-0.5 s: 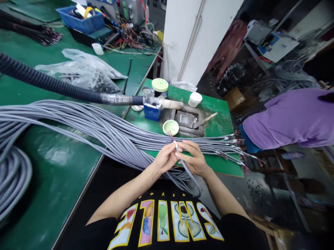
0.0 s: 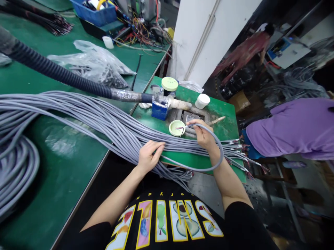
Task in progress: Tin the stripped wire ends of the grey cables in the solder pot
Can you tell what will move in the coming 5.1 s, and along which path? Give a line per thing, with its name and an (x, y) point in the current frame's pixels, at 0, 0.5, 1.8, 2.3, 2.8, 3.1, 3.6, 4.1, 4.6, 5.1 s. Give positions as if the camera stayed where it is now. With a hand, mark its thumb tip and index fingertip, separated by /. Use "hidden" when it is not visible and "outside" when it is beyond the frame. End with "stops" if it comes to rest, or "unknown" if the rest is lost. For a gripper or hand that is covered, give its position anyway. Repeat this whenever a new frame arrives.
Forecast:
grey cable with stripped ends: (220, 161) (214, 161) (215, 147) (210, 147) (186, 152) (186, 164) (188, 167) (190, 176) (189, 191) (189, 191)
left hand: (163, 148)/(166, 145) (166, 150)/(169, 147) (165, 150)/(168, 147) (165, 150)/(167, 147) (183, 149)/(186, 166) (189, 155)/(193, 161) (193, 158)/(196, 164) (195, 161)/(195, 171) (190, 151)/(191, 146) (190, 151)/(192, 149)
right hand: (195, 126)/(189, 124) (183, 126)/(178, 126) (204, 111)/(200, 112) (198, 112)/(195, 113) (192, 168)/(186, 167) (193, 180)/(185, 179) (194, 183)/(185, 181) (195, 183)/(186, 183) (221, 198)/(215, 192) (223, 152)/(218, 150)

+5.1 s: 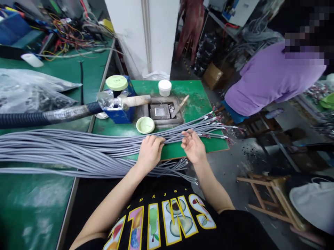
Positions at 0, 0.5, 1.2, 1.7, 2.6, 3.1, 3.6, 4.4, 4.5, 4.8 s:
grey cable with stripped ends: (176, 140) (177, 146) (174, 159) (172, 156) (175, 157) (174, 157) (171, 149) (175, 168) (175, 168) (174, 174)
left hand: (162, 144)/(164, 141) (164, 153)/(167, 148) (169, 147)/(171, 149) (163, 151)/(161, 148) (168, 158)/(171, 153) (169, 157)/(170, 156) (164, 143)/(163, 149) (171, 148)/(171, 150) (172, 149)/(172, 149) (173, 148)/(172, 147)
right hand: (193, 132)/(189, 131) (200, 132)/(195, 132) (176, 169)/(176, 175) (172, 161)/(174, 168) (173, 158)/(169, 157) (170, 158)/(167, 160) (168, 150)/(166, 147) (173, 150)/(173, 155) (173, 151)/(173, 156) (176, 149)/(174, 154)

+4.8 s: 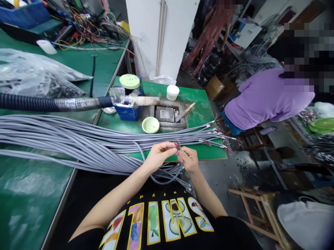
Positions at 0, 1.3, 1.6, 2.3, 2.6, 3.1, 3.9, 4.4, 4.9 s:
grey cable with stripped ends: (176, 176) (170, 183) (170, 182) (170, 175) (170, 176) (182, 160) (176, 157) (177, 156) (184, 154)
left hand: (179, 150)/(177, 149) (176, 146)/(174, 147) (176, 144)/(173, 147) (175, 147)/(174, 149) (174, 147)/(172, 149) (151, 150)/(152, 150) stops
right hand: (179, 151)/(176, 156) (176, 152)/(174, 157) (177, 151)/(175, 156) (179, 149)/(174, 154) (177, 150)/(173, 153) (172, 124)/(176, 131) (151, 124)/(155, 125) (153, 122)/(157, 124) (171, 118)/(173, 122)

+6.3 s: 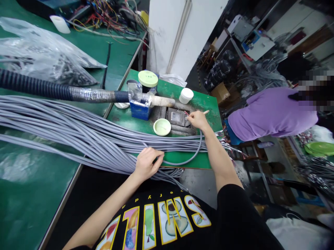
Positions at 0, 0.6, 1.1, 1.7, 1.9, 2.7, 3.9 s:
grey cable with stripped ends: (194, 157) (191, 156) (192, 155) (192, 155) (194, 160) (187, 187) (184, 186)
left hand: (162, 156)/(163, 156) (162, 156)/(164, 155) (162, 156)/(164, 155) (162, 156)/(164, 155) (163, 155)/(165, 155) (179, 154)/(180, 154) (180, 153)/(182, 148)
right hand: (189, 117)/(188, 120) (180, 114)/(180, 116) (183, 114)/(183, 116) (182, 115)/(182, 118) (184, 120)/(188, 127) (180, 155)/(181, 160) (180, 157)/(177, 164)

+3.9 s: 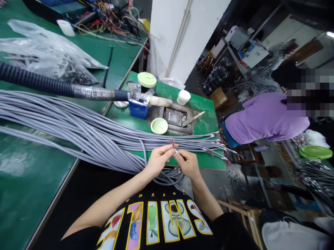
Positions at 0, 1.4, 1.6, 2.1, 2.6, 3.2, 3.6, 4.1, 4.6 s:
grey cable with stripped ends: (178, 182) (177, 158) (178, 158) (184, 166) (180, 178) (180, 176) (181, 169) (179, 169) (178, 171)
left hand: (175, 149)/(177, 145) (173, 150)/(178, 149) (176, 151)/(180, 151) (179, 154)/(180, 155) (180, 157)/(181, 161) (178, 155)/(179, 156) (172, 149)/(175, 152) (177, 151)/(177, 154) (179, 156)/(178, 160)
right hand: (175, 154)/(173, 161) (176, 159)/(176, 167) (176, 158)/(177, 168) (184, 154)/(181, 152) (176, 150)/(175, 151) (178, 150)/(175, 151) (181, 149)/(178, 149) (176, 143)/(174, 141) (177, 136)/(176, 140)

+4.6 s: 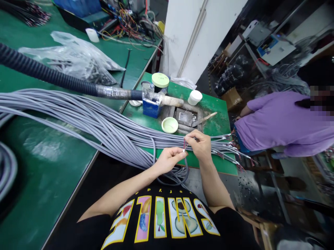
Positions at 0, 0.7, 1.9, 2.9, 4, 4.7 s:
grey cable with stripped ends: (187, 171) (185, 172) (185, 169) (191, 171) (201, 150) (212, 133)
left hand: (189, 156)/(188, 159) (186, 156)/(184, 159) (178, 150)/(181, 152) (173, 138)/(178, 143) (153, 144)/(156, 139) (153, 143)/(156, 140)
right hand: (187, 135)/(186, 139) (185, 142)/(185, 147) (183, 143)/(182, 143) (178, 157)/(174, 152) (175, 118)/(173, 119) (196, 103)/(194, 105)

